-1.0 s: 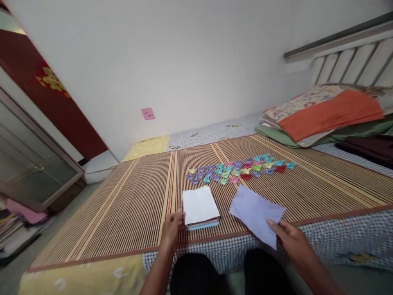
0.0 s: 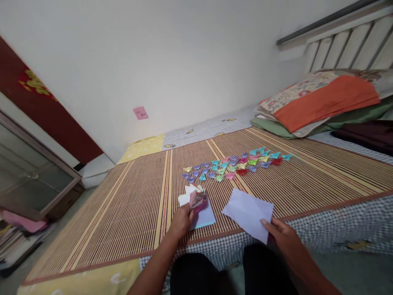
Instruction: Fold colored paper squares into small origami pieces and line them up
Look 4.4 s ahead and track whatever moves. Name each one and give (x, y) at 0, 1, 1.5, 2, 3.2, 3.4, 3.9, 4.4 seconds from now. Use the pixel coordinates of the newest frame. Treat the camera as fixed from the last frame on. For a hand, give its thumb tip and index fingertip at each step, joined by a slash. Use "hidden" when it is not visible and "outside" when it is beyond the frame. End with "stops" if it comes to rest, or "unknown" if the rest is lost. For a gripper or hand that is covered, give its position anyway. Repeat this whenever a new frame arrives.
lavender paper square: (249, 213) (247, 214) (249, 214) (251, 215) (255, 217) (256, 218) (257, 218) (262, 221)
pink patterned paper with white back: (190, 194) (194, 199) stops
left hand: (195, 209)/(196, 209) (199, 218)/(200, 205) (202, 225)/(201, 205) (198, 225)/(201, 204) (199, 220)/(200, 210) (199, 220)/(199, 211) (200, 221)/(200, 210) (207, 223)/(205, 204)
right hand: (260, 219)/(257, 219) (258, 220)/(255, 217) (260, 221)/(257, 219) (261, 222)/(258, 220) (266, 226)/(262, 221) (267, 225)/(263, 221) (268, 227)/(264, 223) (274, 229)/(270, 225)

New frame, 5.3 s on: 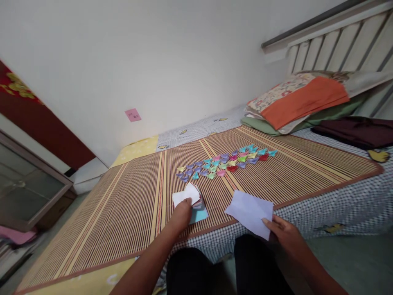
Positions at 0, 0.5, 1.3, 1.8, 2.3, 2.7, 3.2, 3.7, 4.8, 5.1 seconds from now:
lavender paper square: (235, 209) (227, 207) (202, 203) (219, 200) (224, 200) (225, 198) (230, 196) (228, 199) stops

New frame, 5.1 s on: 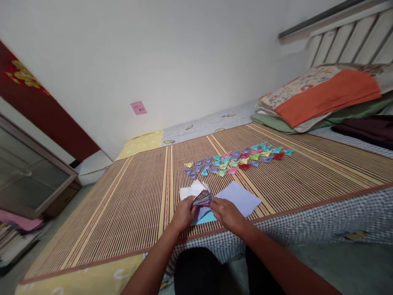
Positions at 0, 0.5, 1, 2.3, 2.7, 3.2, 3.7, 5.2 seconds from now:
lavender paper square: (239, 198) (239, 198) (236, 201) (206, 201) (204, 207) (204, 208) (200, 205) hidden
stack of colored paper squares: (196, 196) (194, 195) (188, 194) (160, 193) (152, 193) (161, 190) hidden (199, 200)
pink patterned paper with white back: (192, 189) (191, 189) hidden hidden hidden hidden hidden (199, 200)
left hand: (196, 206)/(200, 203) (201, 207)/(199, 199) (188, 195)/(187, 192) (161, 196)/(163, 196) (155, 199)/(157, 199) (162, 203)/(165, 212) unknown
right hand: (212, 209)/(209, 212) (201, 201)/(200, 198) (243, 198)/(247, 190) (213, 195)/(214, 197) (212, 204)/(213, 199) (215, 224)/(214, 206) (210, 217)/(210, 209) (210, 199)/(209, 192)

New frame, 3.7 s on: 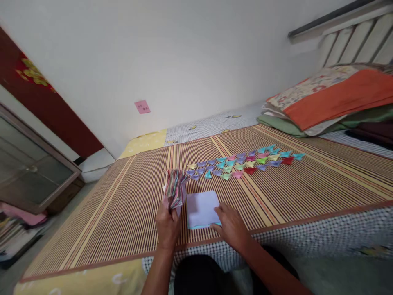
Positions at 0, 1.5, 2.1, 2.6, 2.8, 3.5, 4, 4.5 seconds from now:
stack of colored paper squares: hidden (203, 204) (205, 196) stops
pink patterned paper with white back: hidden (202, 204) (203, 205) (206, 203) (207, 193) (208, 185) (212, 197) (203, 178)
right hand: (213, 222)/(214, 214) (214, 203)/(212, 196) (217, 194)/(217, 187) (212, 182)/(213, 184) (212, 172)/(216, 175) (213, 174)/(213, 175) (213, 176)/(213, 182) (209, 175)/(214, 180)

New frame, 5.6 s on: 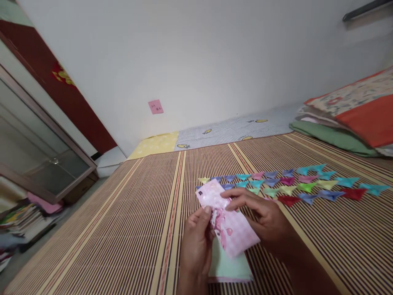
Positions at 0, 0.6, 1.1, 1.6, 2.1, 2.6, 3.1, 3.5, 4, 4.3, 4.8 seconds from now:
pink patterned paper with white back: (226, 220) (204, 205) (217, 203) (218, 201) (224, 205) (216, 208) (203, 200) (207, 196) (205, 195) (202, 194) (202, 194)
left hand: (214, 205)/(217, 208) (203, 203)/(198, 196) (210, 204)/(214, 200) (217, 205)/(214, 202) (213, 204)/(226, 209) (221, 207)/(221, 210) (205, 202)/(207, 202) (214, 204)/(216, 202) (212, 204)/(207, 204) (204, 207)/(201, 206) (207, 203)/(205, 202)
right hand: (233, 212)/(229, 214) (231, 216)/(213, 208) (228, 210)/(221, 209) (228, 198)/(229, 193) (235, 195)/(235, 205) (236, 199)/(226, 185) (225, 211)/(219, 215) (225, 201)/(228, 210) (224, 200)/(230, 206) (224, 202)/(228, 209) (226, 203)/(224, 192)

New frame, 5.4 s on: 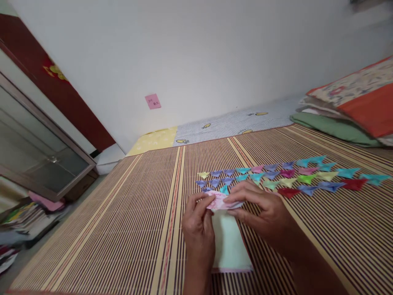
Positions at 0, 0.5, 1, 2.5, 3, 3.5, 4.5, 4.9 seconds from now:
pink patterned paper with white back: (221, 201) (208, 194) (212, 201) (223, 208) (224, 209) (223, 206) (220, 209) (221, 209)
left hand: (211, 205)/(215, 197) (202, 199)/(191, 189) (214, 200)/(217, 202) (217, 205)/(215, 203) (220, 204)/(218, 203) (215, 201)/(209, 189) (221, 209)/(216, 193) (207, 200)/(205, 188)
right hand: (228, 205)/(226, 206) (222, 204)/(223, 211) (226, 201)/(229, 207) (226, 197)/(223, 194) (225, 205)/(223, 210) (225, 198)/(224, 204) (224, 195)/(223, 191) (226, 193)/(228, 200)

